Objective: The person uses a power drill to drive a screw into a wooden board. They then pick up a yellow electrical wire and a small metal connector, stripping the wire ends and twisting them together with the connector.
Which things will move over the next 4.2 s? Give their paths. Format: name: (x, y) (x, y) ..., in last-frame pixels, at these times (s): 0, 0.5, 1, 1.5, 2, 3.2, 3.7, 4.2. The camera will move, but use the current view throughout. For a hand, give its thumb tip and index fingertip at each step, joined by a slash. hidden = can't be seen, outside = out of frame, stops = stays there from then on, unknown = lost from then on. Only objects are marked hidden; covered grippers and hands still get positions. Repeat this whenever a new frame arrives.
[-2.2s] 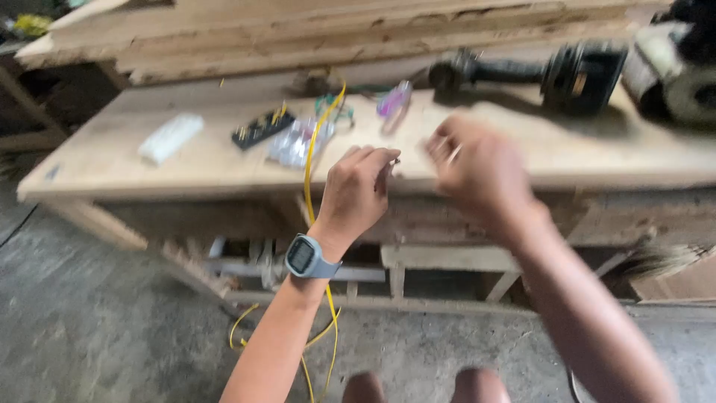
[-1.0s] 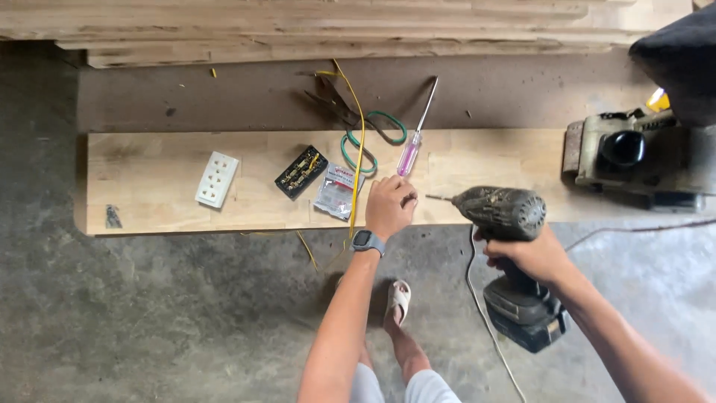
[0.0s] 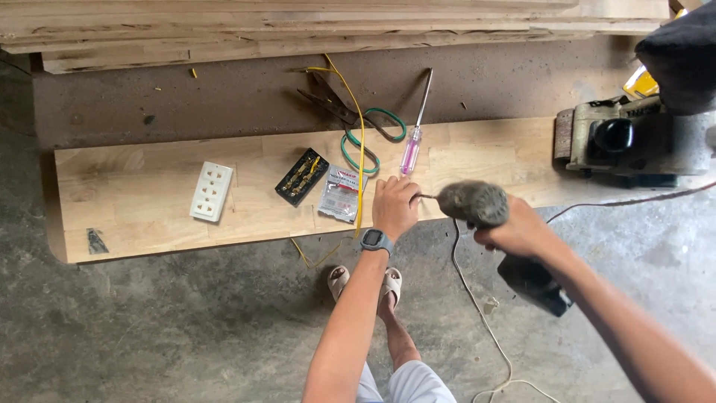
black cordless drill: (502, 236) (495, 232) (495, 228) (490, 223) (490, 226) stops
right hand: (471, 238)/(478, 233) (463, 236)/(469, 227) (456, 235)/(477, 205) (465, 229)/(470, 210) (465, 229)/(468, 210) (466, 233)/(469, 211) (459, 232)/(464, 209) (459, 237)/(465, 214)

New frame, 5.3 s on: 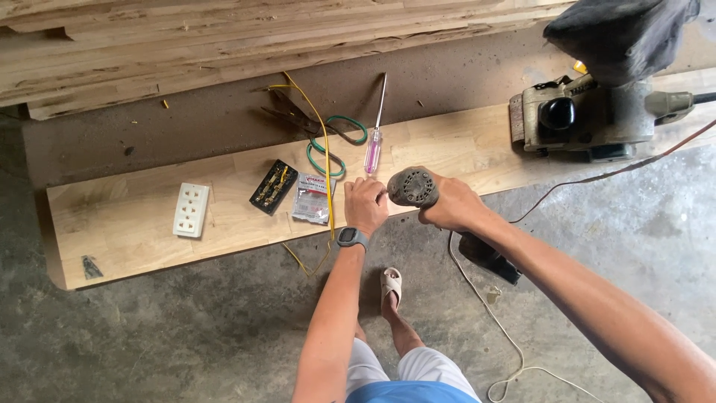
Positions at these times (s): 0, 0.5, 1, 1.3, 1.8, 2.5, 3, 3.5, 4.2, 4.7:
black cordless drill: (450, 217) (449, 217) (449, 217) (459, 223) (510, 215) (480, 175) (478, 179) (479, 179) (497, 217) (464, 226)
small metal connector: hidden hidden hidden (384, 190) (412, 212) (375, 207) (382, 189) (380, 170) (381, 193) (382, 188)
left hand: (383, 194)/(383, 195) (383, 193)/(384, 195) (383, 192)/(384, 194) (383, 192)/(384, 193) (410, 210)/(408, 210) (373, 202)/(376, 199) (377, 184)/(383, 187) (377, 168)/(378, 168) (380, 191)/(380, 193) (382, 189)/(380, 191)
right hand: (419, 227)/(420, 200) (420, 223)/(424, 203) (419, 224)/(422, 205) (421, 224)/(430, 207) (487, 213)/(506, 158) (473, 179)/(478, 125) (471, 181)/(473, 131) (477, 184)/(472, 131) (461, 217)/(456, 192) (430, 232)/(435, 219)

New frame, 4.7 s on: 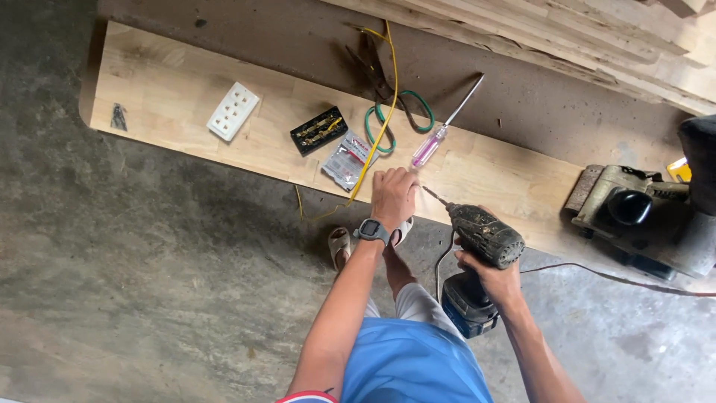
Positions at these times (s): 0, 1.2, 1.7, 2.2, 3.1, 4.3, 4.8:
black cordless drill: (479, 263) (479, 230) (476, 225) (523, 252) (544, 207) (575, 245) (575, 245)
small metal connector: (417, 184) (422, 183) (424, 178) (420, 183) (406, 235) (473, 263) (487, 234)
left hand: (417, 185)/(414, 186) (418, 181)/(421, 185) (417, 181)/(420, 184) (419, 184)/(417, 184) (414, 232)/(416, 236) (480, 254)/(468, 253) (493, 221)/(490, 227)
right hand: (443, 251)/(454, 242) (446, 229)/(468, 213) (453, 227)/(454, 175) (502, 245)/(536, 193) (492, 196)/(522, 141) (473, 274)/(481, 264) (495, 236)/(495, 239)

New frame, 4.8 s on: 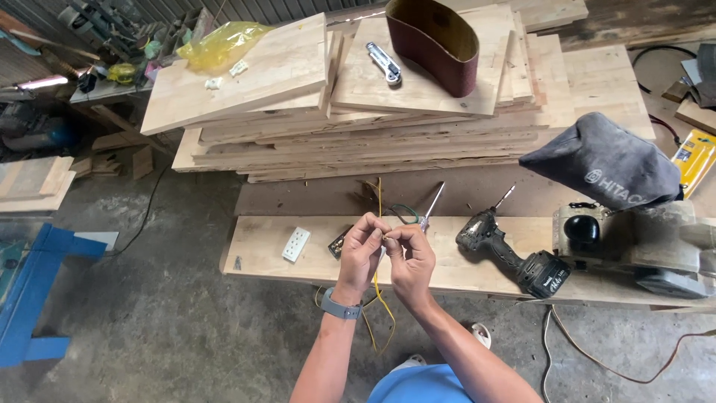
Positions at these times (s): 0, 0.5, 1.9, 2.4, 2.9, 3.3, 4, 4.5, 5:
black cordless drill: (508, 256) (508, 256) (438, 229) (432, 216) (427, 203) (423, 194) (427, 190) (418, 198) (419, 206)
small metal connector: (384, 235) (399, 220) (365, 171) (336, 145) (338, 144) (353, 136) (359, 131) (357, 132) (359, 140)
left hand: (383, 227)/(386, 232) (390, 215)/(398, 216) (362, 157)/(367, 163) (329, 137)/(336, 142) (333, 137)/(340, 141) (349, 131)/(354, 133) (355, 129)/(358, 130) (355, 128)/(358, 130) (356, 135)/(359, 137)
right hand: (389, 235)/(389, 236) (402, 219)/(401, 222) (445, 249)/(439, 214) unknown

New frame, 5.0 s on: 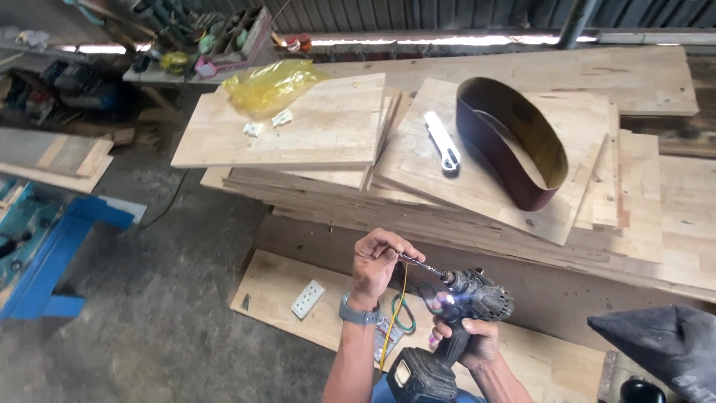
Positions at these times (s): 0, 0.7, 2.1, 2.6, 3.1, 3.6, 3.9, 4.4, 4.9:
small metal connector: (399, 255) (404, 255) (405, 252) (399, 238) stops
left hand: (396, 250)/(400, 250) (402, 247)/(405, 249) (401, 247)/(407, 247) (395, 237)/(400, 237) (397, 236)/(402, 235) (396, 235)/(406, 237) stops
right hand: (465, 324)/(439, 294) (463, 330)/(448, 314) (463, 331)/(450, 318) (463, 330)/(452, 314) (464, 329)/(454, 303) (461, 329)/(455, 300) (458, 328)/(447, 306) (456, 328)/(454, 297) (459, 329)/(456, 302)

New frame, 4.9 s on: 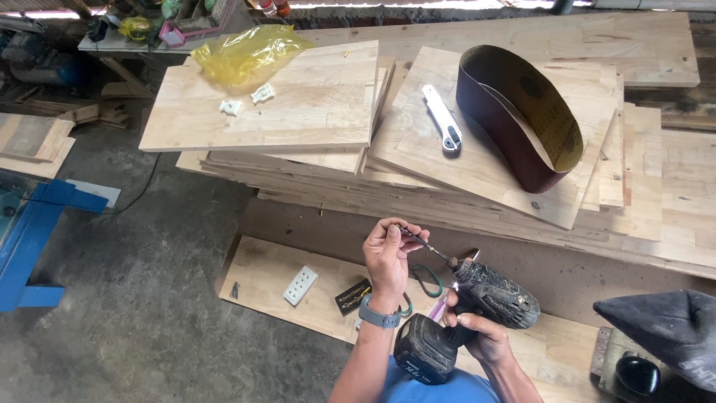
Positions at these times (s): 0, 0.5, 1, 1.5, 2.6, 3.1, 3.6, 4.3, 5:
black cordless drill: (464, 321) (466, 321) (465, 322) (498, 314) (540, 335) stops
small metal connector: (399, 227) (403, 228) (406, 230) (389, 225) (434, 245) (432, 253) (424, 256) (439, 274) (461, 278)
left hand: (395, 225)/(406, 227) (397, 225)/(410, 226) (400, 225)/(413, 228) (387, 222)/(397, 226) (428, 238)/(434, 241) (429, 249)/(432, 248) (422, 259)/(426, 251) (439, 271)/(445, 273) (461, 280)/(470, 280)
right hand: (462, 317)/(457, 288) (465, 318)/(459, 287) (465, 320)/(460, 281) (477, 307)/(496, 259) (451, 248)/(436, 257) (435, 251)/(431, 265) (433, 254)/(426, 259) (440, 273)/(441, 272) (454, 278)/(452, 281)

